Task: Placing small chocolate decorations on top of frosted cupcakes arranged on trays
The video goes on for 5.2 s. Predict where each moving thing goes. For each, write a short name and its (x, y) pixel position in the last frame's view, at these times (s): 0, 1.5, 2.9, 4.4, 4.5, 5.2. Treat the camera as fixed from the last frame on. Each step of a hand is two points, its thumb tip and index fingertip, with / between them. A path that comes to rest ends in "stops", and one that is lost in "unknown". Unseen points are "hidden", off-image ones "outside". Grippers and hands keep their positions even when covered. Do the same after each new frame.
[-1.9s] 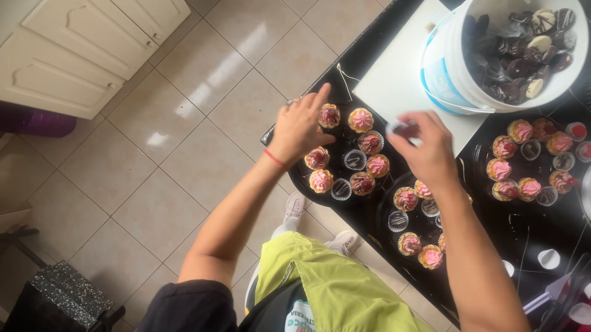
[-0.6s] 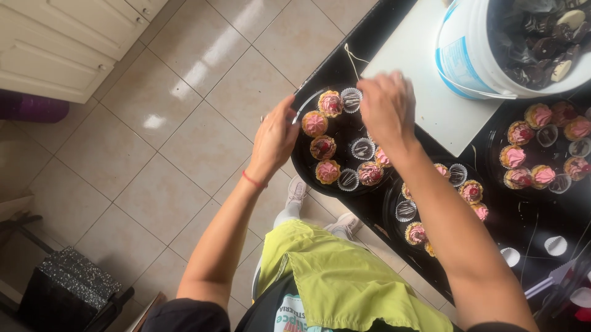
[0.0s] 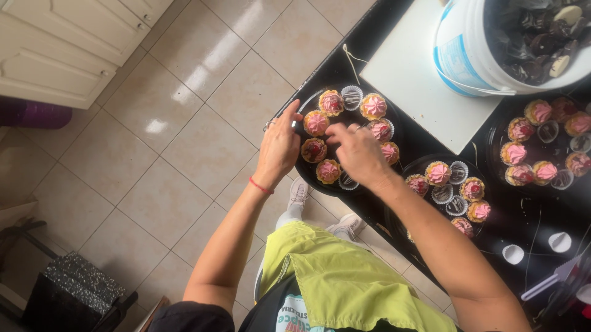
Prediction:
white paper cup: hidden hidden (520, 254) (507, 286) stops
left hand: (290, 138)/(295, 101) (366, 86)/(369, 78) (359, 55)/(356, 47) (506, 304)/(507, 288) (500, 304)/(503, 286) (488, 307)/(509, 277)
right hand: (346, 144)/(332, 131) (417, 134)/(420, 101) (505, 277)/(520, 265) (503, 295)/(510, 289) (510, 299)/(520, 290) (501, 296)/(518, 289)

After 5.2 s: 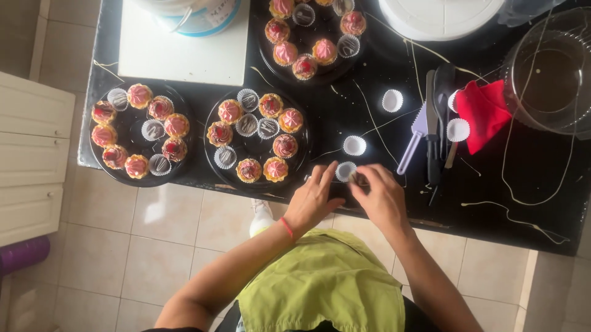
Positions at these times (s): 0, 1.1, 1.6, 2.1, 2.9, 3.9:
white striped chocolate: (356, 179) hidden (108, 128) (114, 123) (122, 116) (122, 116)
white paper cup: (345, 172) (319, 167) (111, 128) (115, 124) (122, 117) (122, 117)
white paper cup: hidden hidden hidden hidden (352, 144) (330, 161)
left hand: (340, 202)/(336, 164) (344, 176)/(340, 168) (117, 132)/(105, 124) (129, 126)/(130, 120) outside outside
right hand: (352, 185)/(357, 169) (351, 178)/(348, 169) (345, 180)/(343, 175) (328, 185)/(326, 177) (357, 152)/(353, 152) (343, 169)/(334, 168)

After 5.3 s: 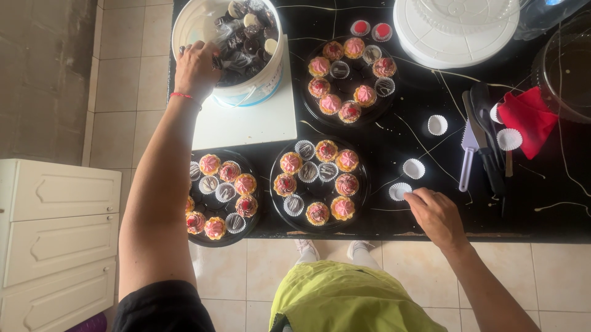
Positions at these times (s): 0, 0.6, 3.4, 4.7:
right hand: (412, 197)/(407, 197) (415, 196)/(410, 196) (412, 186)/(408, 182) (413, 186)/(412, 181)

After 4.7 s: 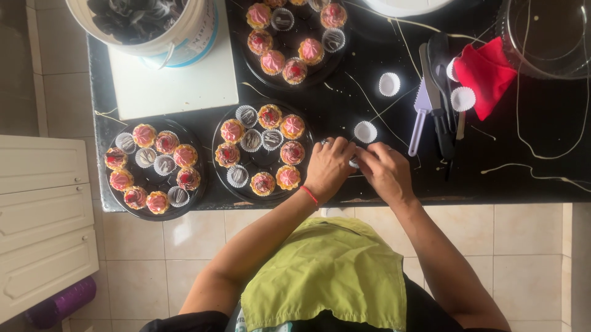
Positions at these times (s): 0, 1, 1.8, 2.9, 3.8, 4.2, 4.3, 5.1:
white paper cup: (355, 162) (354, 155) (347, 92) (312, 65) (370, 53) (357, 64) (356, 63) (294, 75)
dark striped chocolate: (354, 161) (353, 155) (347, 91) (312, 65) (370, 52) (357, 64) (356, 63) (294, 75)
left hand: (352, 172)/(353, 148) (337, 206)/(333, 183) (290, 91)/(281, 43) (290, 59)/(285, 54) (310, 59)/(297, 42) (313, 55)/(292, 34) (314, 54)/(291, 33) (261, 73)/(255, 64)
right hand: (358, 158)/(357, 153) (359, 166)/(347, 146) (346, 104)/(341, 80) (310, 71)/(306, 56) (369, 62)/(364, 18) (353, 79)/(353, 56) (352, 79)/(351, 57) (303, 83)/(292, 65)

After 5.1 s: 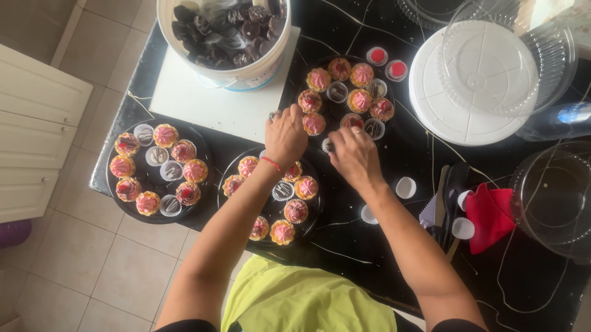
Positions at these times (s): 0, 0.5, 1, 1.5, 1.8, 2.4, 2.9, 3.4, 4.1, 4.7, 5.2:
pink cupcake with chocolate drizzle: (259, 228) (259, 228) (259, 228) (259, 228) (259, 224) (258, 207) (255, 212) stops
pink frosted cupcake: (283, 231) (283, 231) (283, 231) (283, 231) (283, 231) (279, 230) (263, 228) (256, 237) stops
left hand: (300, 127)/(298, 117) (293, 126)/(295, 119) (229, 225)/(227, 218) (254, 252)/(249, 219) (252, 237)/(265, 204) (256, 219)/(259, 186) (214, 227)/(205, 201) (215, 227)/(204, 193) (218, 220)/(208, 181) (224, 233)/(211, 195) (260, 236)/(251, 205)
right hand: (333, 154)/(331, 137) (350, 142)/(356, 121) (370, 224)/(373, 218) (326, 244)/(327, 238) (294, 251)/(298, 245) (291, 248)/(293, 238) (278, 241)/(280, 231) (274, 237)/(271, 223) (273, 241)/(272, 222) (285, 246)/(280, 222) (294, 244)/(289, 222)

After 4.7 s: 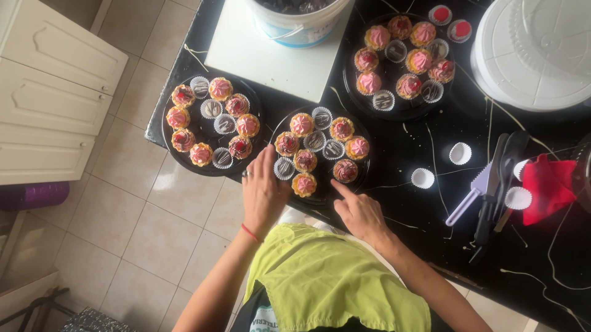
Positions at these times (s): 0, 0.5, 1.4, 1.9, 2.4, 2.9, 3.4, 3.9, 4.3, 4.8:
round black tray of cupcakes: (211, 124) (211, 124) (211, 124) (211, 124) (211, 124) (213, 147) (221, 144) (228, 141) stops
white bucket of chocolates: (297, 18) (297, 18) (297, 18) (297, 18) (297, 18) (297, 18) (297, 18) (297, 18) outside outside
left hand: (279, 187)/(272, 146) (311, 194)/(310, 158) outside outside (164, 9)/outside (168, 192)/(191, 170) (190, 190)/(208, 182) (153, 188)/(169, 178) (148, 189)/(170, 174) (158, 188)/(181, 174)
right hand: (339, 202)/(332, 181) (346, 202)/(340, 182) (438, 218)/(439, 209) (446, 214)/(447, 205) (434, 216)/(432, 210) (350, 210)/(345, 201) (371, 216)/(369, 205) (335, 132)/(342, 110) (291, 41)/(280, 17) (262, 35)/(261, 30)

